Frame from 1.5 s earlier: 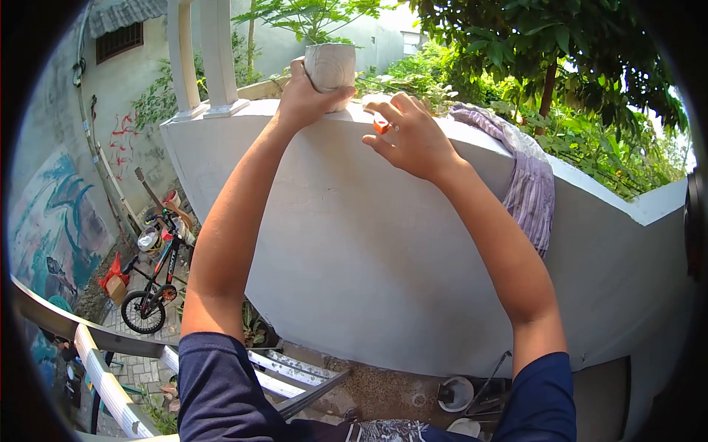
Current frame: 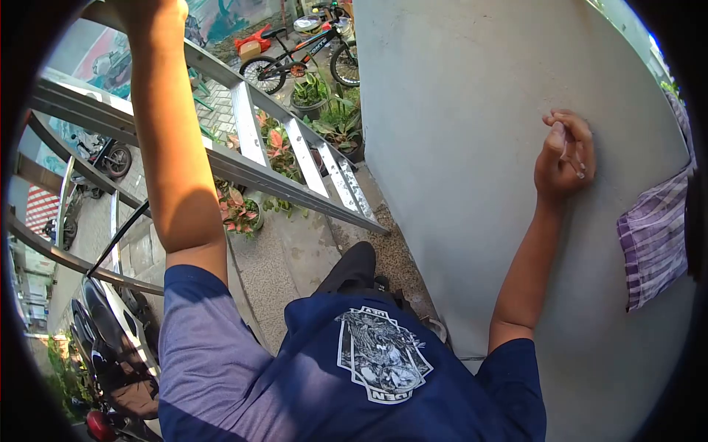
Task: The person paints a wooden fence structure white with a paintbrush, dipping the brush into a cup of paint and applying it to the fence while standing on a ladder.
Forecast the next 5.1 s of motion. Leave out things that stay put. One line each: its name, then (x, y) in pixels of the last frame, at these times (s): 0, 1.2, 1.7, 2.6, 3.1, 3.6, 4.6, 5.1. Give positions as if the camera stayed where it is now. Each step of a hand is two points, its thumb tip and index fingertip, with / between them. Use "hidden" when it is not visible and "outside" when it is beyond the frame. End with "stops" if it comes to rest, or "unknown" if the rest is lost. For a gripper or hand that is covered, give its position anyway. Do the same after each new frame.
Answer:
right hand: (553, 128)/(553, 121) (392, 36)/(390, 37) (233, 14)/(241, 10) (169, 35)/(171, 52) (165, 31)/(165, 50) (129, 28)/(132, 35) (134, 40)/(131, 43) (135, 40)/(133, 43)

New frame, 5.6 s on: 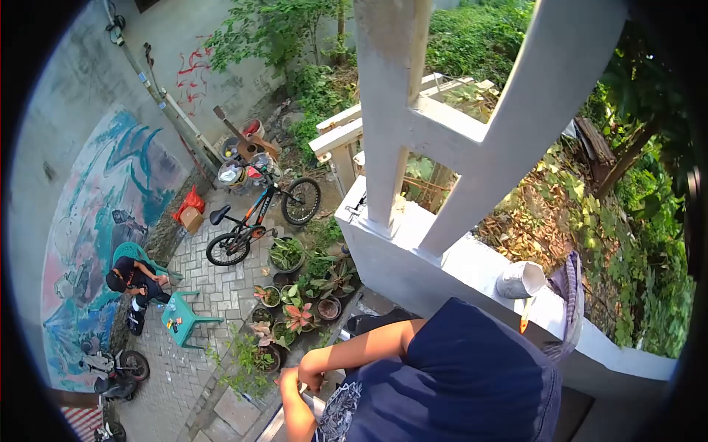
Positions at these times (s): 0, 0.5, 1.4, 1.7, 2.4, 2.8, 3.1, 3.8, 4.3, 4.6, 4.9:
white paint cup: (520, 281) (520, 281) (520, 281) (520, 281) (521, 282) (524, 278) (523, 280) (433, 303) (366, 307) (365, 315) (357, 316)
paintbrush with orange-tipped handle: (528, 309) (528, 309) (559, 285) (561, 278) (556, 273) (557, 270) (555, 275) (557, 273) (593, 261) (571, 275) (438, 261)
left hand: (308, 369)/(303, 371) (314, 381)/(323, 385) (326, 401)/(326, 389) (323, 393)/(317, 390) (505, 309)/(508, 263) (512, 303)/(517, 255) (517, 301)/(520, 258) (448, 320)/(432, 280) (389, 324)/(356, 291) (390, 330)/(351, 296) (379, 333)/(332, 300)
right hand: (319, 393)/(315, 384) (557, 301)/(557, 296) (542, 298)/(538, 303) (547, 283)/(537, 280) (540, 278)/(534, 288) (539, 286)/(528, 283) (539, 287)/(530, 283) (542, 282)/(530, 291) (597, 272)/(588, 286) (563, 303)/(532, 310) (463, 300)/(467, 283)

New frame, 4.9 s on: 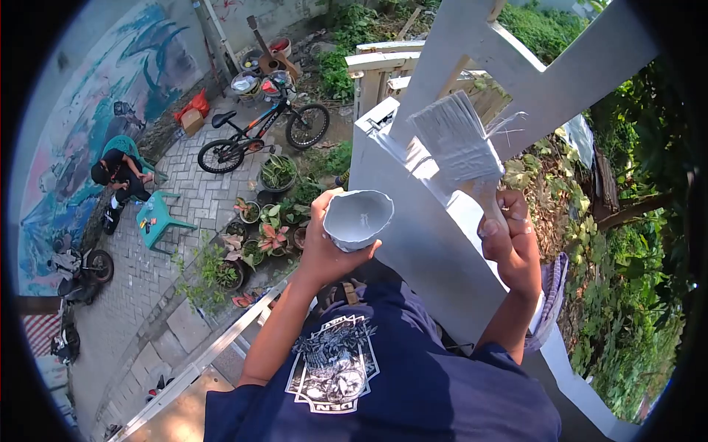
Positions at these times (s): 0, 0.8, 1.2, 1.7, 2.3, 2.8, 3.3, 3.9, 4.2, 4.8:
white paint cup: (357, 220) (351, 204) (354, 206) (359, 212) (369, 209) (376, 209) (363, 201) (366, 202) stops
paintbrush with orange-tipped handle: (473, 168) (443, 167) (425, 164) (399, 182) (365, 217) (363, 217) (374, 230) (441, 237) (556, 197) hidden
left hand: (377, 244)/(339, 190) (349, 229)/(308, 180) (347, 229)/(308, 180) (355, 232)/(319, 177) (361, 237)/(328, 184) (367, 243)/(332, 182) (361, 237)/(318, 176) (376, 238)/(332, 178) (387, 248)/(346, 185) (389, 254)/(350, 192)
right hand: (486, 221)/(490, 208) (495, 157)/(492, 139) (490, 165)/(482, 140) (446, 208)/(463, 173) (400, 259)/(409, 238) (385, 255)/(369, 244) (408, 276)/(398, 285) (462, 292)/(489, 278) (586, 255)/(612, 234) unknown

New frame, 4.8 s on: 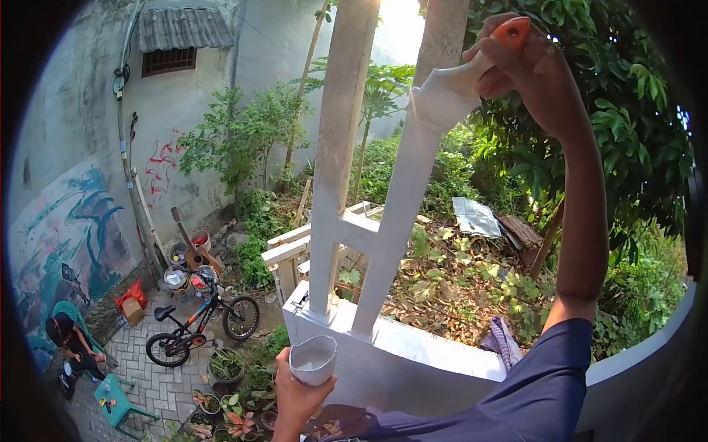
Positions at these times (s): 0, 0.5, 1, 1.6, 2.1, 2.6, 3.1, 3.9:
white paint cup: (313, 360) (321, 363) (329, 364) (317, 363) (318, 362) (318, 364) (306, 362) (302, 361)
paintbrush with orange-tipped handle: (462, 80) outside outside (435, 139) outside outside (461, 137) outside
left hand: (335, 380)/(294, 349) (344, 382)/(303, 350) (349, 384)/(314, 354) (342, 382)/(301, 352) (341, 382)/(300, 351) (343, 383)/(303, 352) (332, 381)/(291, 352) (326, 379)/(285, 351)
right hand: (490, 41)/(483, 35) outside outside (439, 145)/(437, 125) outside outside (470, 120)/(469, 111) outside

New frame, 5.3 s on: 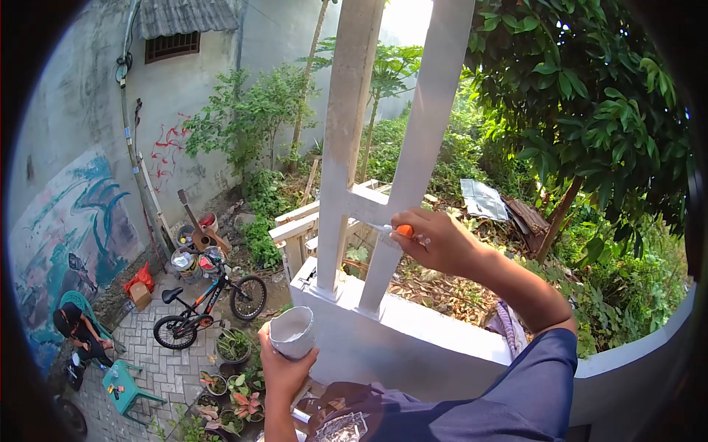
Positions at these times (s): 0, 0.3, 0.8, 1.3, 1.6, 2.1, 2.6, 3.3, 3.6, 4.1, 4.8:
white paint cup: (292, 333) (290, 331) (290, 332) (288, 332) (290, 332) (286, 332) (277, 331) (275, 332) (276, 333) (283, 332) (284, 333)
paintbrush with orange-tipped handle: (395, 232) (444, 95) (448, 116) (380, 288) (379, 237) (351, 241) (341, 214) (351, 251) (377, 231) (341, 269) (365, 223)
left hand: (318, 350)/(278, 322) (316, 349)/(276, 321) (315, 350)/(276, 322) (312, 349)/(273, 320) (316, 349)/(277, 323) (311, 348)/(271, 321) (300, 346)/(261, 322) (299, 346)/(260, 322) (301, 346)/(262, 323) stops
right hand: (397, 239)/(394, 227) (446, 100)/(446, 83) (440, 143)/(444, 125) (383, 300)/(379, 291) (383, 246)/(378, 235) (349, 273)/(343, 264) (344, 239)/(337, 224) (366, 240)/(366, 234) (401, 231)/(401, 218) (349, 286)/(340, 277) (370, 232)/(373, 221)

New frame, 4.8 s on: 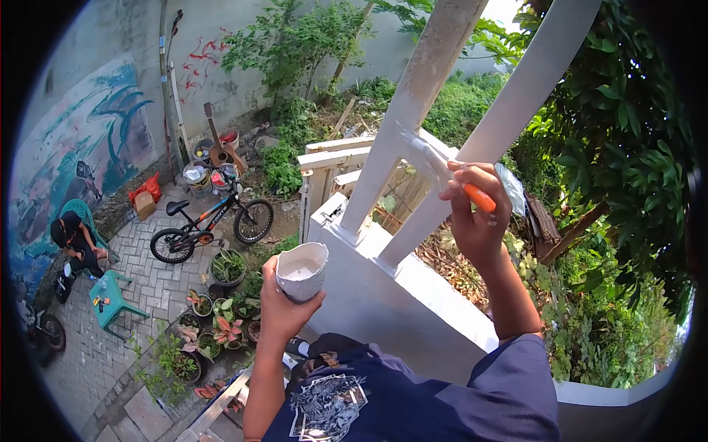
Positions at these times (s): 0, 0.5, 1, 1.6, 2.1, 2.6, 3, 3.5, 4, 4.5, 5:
paintbrush with orange-tipped handle: (445, 171) (458, 159) (448, 161) (409, 199) (421, 177) (442, 158) (421, 169) (389, 209) (400, 224) (395, 234) (387, 222)
right hand: (446, 184)/(456, 172) (474, 162)/(480, 152) (464, 157)/(469, 147) (413, 195)/(415, 189) (413, 208)/(412, 197) (443, 165)/(451, 154) (416, 203)/(407, 189) (391, 226)/(390, 215) (454, 206)/(439, 204) (408, 207)/(399, 213) (385, 202)/(370, 198)

